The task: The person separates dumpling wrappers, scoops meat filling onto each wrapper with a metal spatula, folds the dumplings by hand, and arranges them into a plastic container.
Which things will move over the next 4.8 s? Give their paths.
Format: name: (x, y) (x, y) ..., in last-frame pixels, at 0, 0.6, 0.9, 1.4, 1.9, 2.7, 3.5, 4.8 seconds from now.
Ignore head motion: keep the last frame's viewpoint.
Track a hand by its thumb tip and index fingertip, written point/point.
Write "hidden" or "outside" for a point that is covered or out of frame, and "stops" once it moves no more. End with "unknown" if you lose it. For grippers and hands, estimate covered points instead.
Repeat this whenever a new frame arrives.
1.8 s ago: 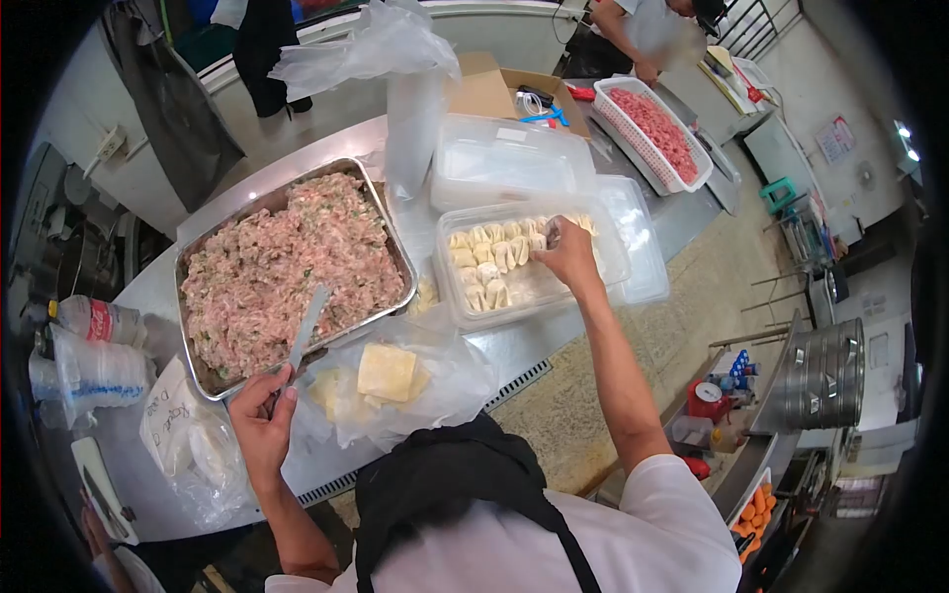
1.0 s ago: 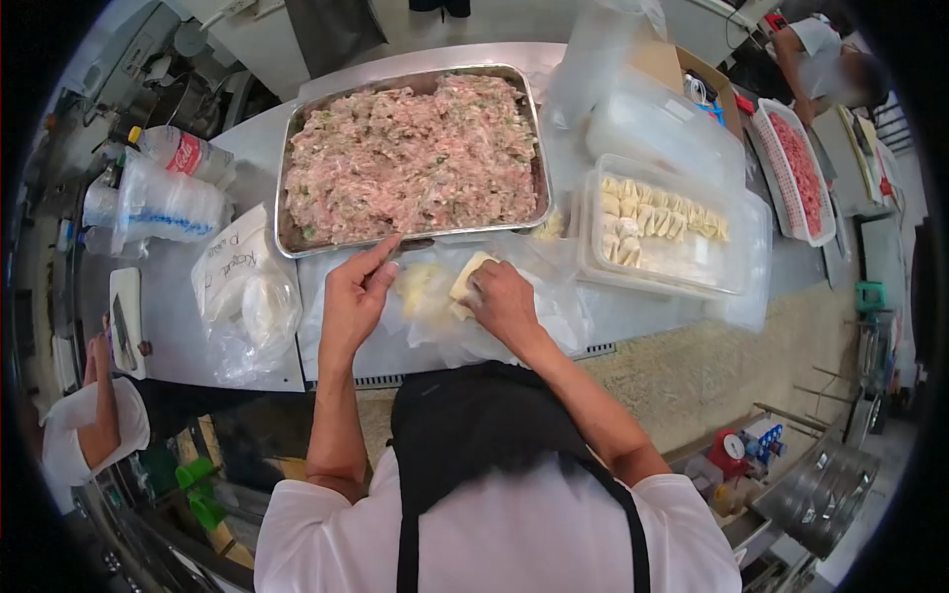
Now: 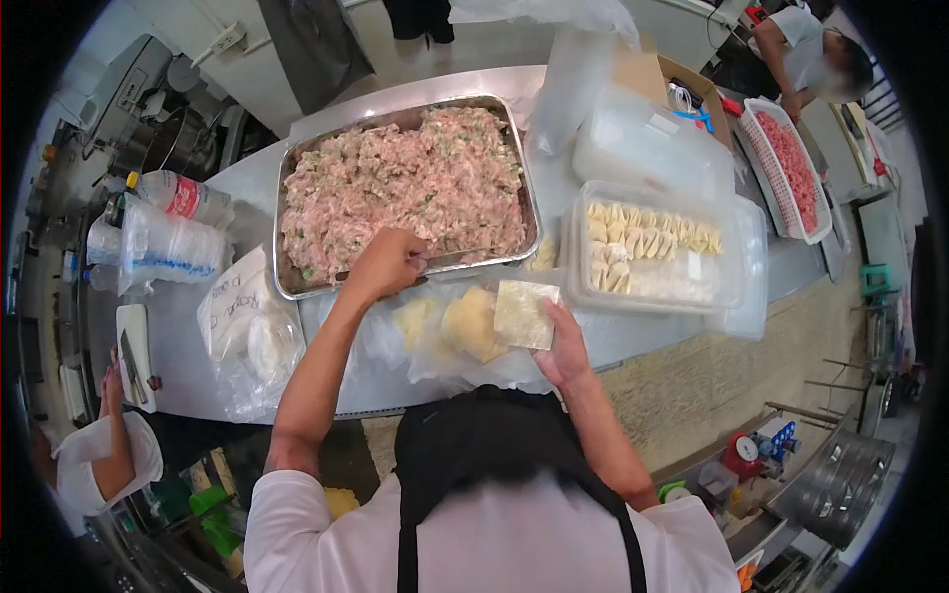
metal spatula: (439, 255) (445, 303) (436, 254) (462, 267) (481, 298) (479, 253) (458, 257) (445, 255)
square yellow dumpling wrapper: (526, 314) (527, 282) (534, 297) (531, 287) (526, 268) (548, 292) (543, 293) (540, 289)
left hand: (415, 267)/(420, 260) (407, 319)/(423, 307) (405, 264)/(409, 257) (424, 280)/(442, 266) (450, 323)/(462, 309) (448, 257)/(451, 255) (424, 262)/(434, 257) (411, 268)/(436, 253)
right hand: (550, 297)/(526, 286) (549, 265)/(525, 254) (552, 283)/(533, 273) (554, 275)/(530, 263) (547, 254)/(522, 239) (569, 279)/(546, 266) stops

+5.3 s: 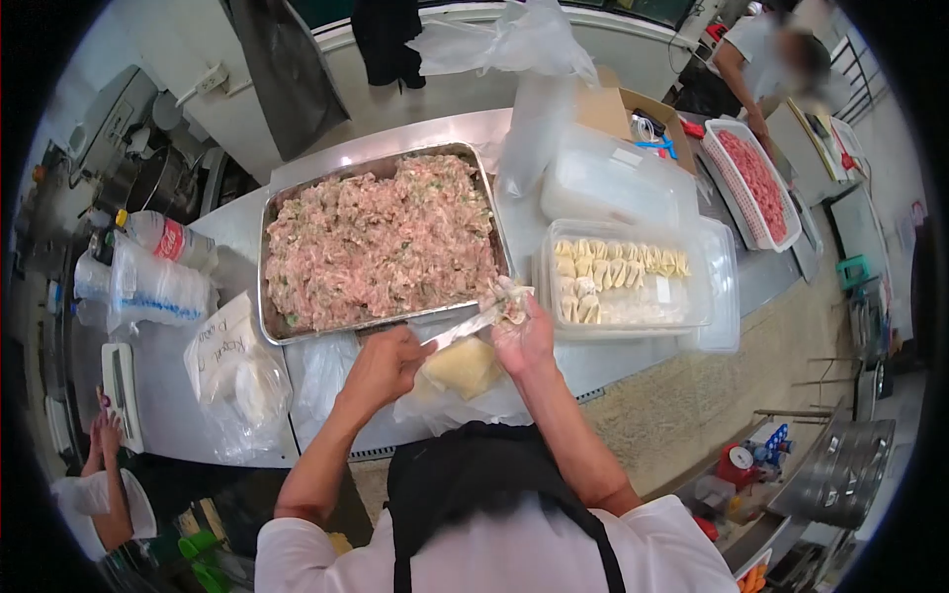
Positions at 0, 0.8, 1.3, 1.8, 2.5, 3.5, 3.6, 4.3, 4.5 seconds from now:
metal spatula: (457, 332) (424, 318) (401, 303) (428, 296) (403, 291) (398, 311) (405, 307) (430, 308) (441, 331)
square yellow dumpling wrapper: (507, 302) (500, 319) (696, 266) (651, 266) (647, 275) stops
square yellow dumpling wrapper: hidden hidden (460, 357) (460, 357) (460, 357) (449, 352) (478, 351) (486, 317) (491, 306)
left hand: (417, 361)/(434, 348) (379, 362)/(397, 341) (369, 358)/(375, 326) (402, 347)/(406, 315) (401, 350)/(393, 322) (377, 317)/(380, 314) (381, 311)/(388, 305) (404, 325)/(416, 312) (408, 351)/(421, 342)
right hand: (525, 289)/(499, 275) (483, 321)/(491, 298) (703, 247)/(689, 270) (655, 273)/(663, 252) (530, 363)/(530, 351) (457, 364)/(465, 359) (481, 351)/(476, 347) (512, 295)/(481, 284) (513, 290)/(489, 281)

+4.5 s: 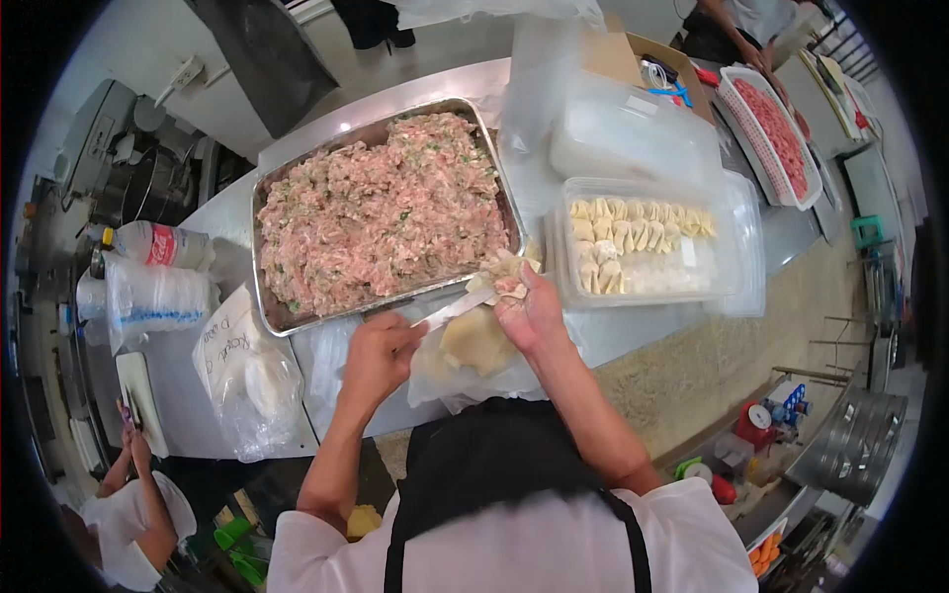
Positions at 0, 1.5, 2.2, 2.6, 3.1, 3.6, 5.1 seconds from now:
metal spatula: (449, 311) (478, 316) (392, 290) (486, 341) (449, 289) (424, 309) (390, 309)
square yellow dumpling wrapper: (503, 277) (513, 285) (521, 322) (555, 323) (774, 246) (694, 230) (688, 239)
left hand: (415, 337)/(427, 326) (443, 344)/(453, 329) (390, 368)/(389, 343) (518, 377)/(497, 355) (493, 348)/(462, 342) (474, 358)/(445, 358) (365, 307)/(370, 298)
right hand: (526, 259)/(499, 249) (531, 274)/(509, 257) (493, 327)/(495, 334) (564, 296)/(534, 310) (781, 229)/(764, 241) (698, 237)/(703, 219) (482, 330)/(485, 327)

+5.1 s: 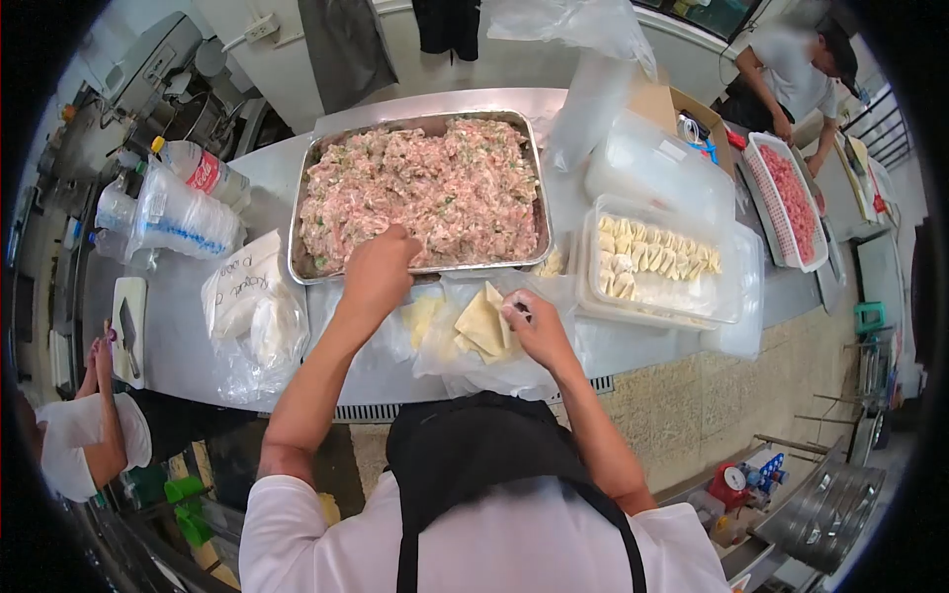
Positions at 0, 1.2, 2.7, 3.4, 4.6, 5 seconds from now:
metal spatula: (427, 268) (465, 263) (484, 263) (519, 285) (466, 282) (461, 279)
square yellow dumpling wrapper: (483, 316) (534, 294) (544, 283) (548, 267) (720, 265) (710, 265)
left hand: (404, 260)/(411, 254) (430, 277)/(446, 266) (443, 273)/(462, 263) (477, 312)/(492, 301) (423, 323)/(441, 292) (419, 326)/(435, 296)
right hand: (503, 311)/(505, 310) (566, 279)/(539, 260) (572, 268)/(550, 253) (576, 258)/(552, 239) (716, 265)/(721, 259) (705, 275)/(711, 259)

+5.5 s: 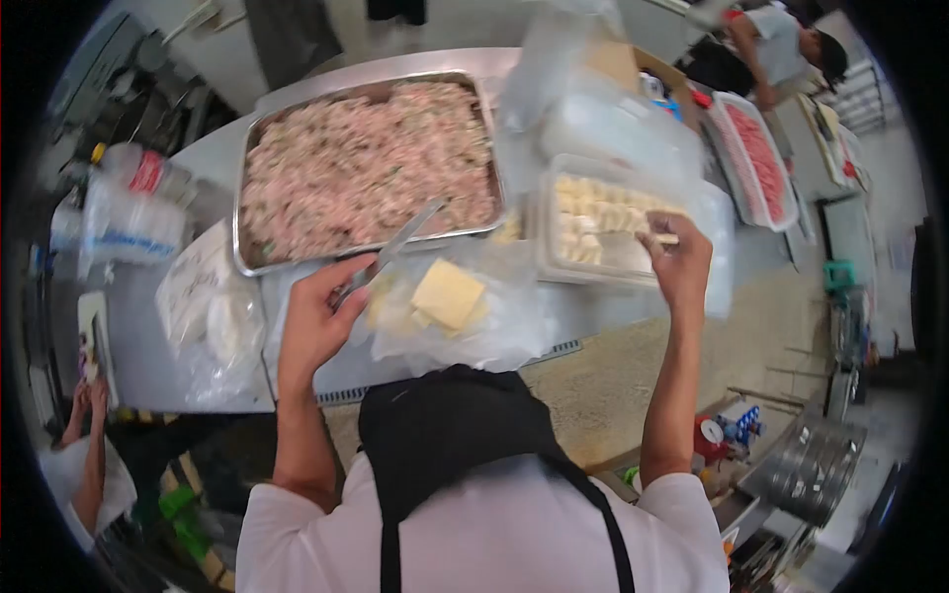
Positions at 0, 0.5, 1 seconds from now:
metal spatula: (394, 245) (358, 240) (397, 231)
square yellow dumpling wrapper: (448, 294) (432, 285) (486, 281)
left hand: (365, 295)/(370, 258) (332, 286)/(339, 261) (366, 233)/(373, 230)
right hand: (644, 238)/(653, 214) (432, 301)/(438, 296) (503, 270)/(496, 268)

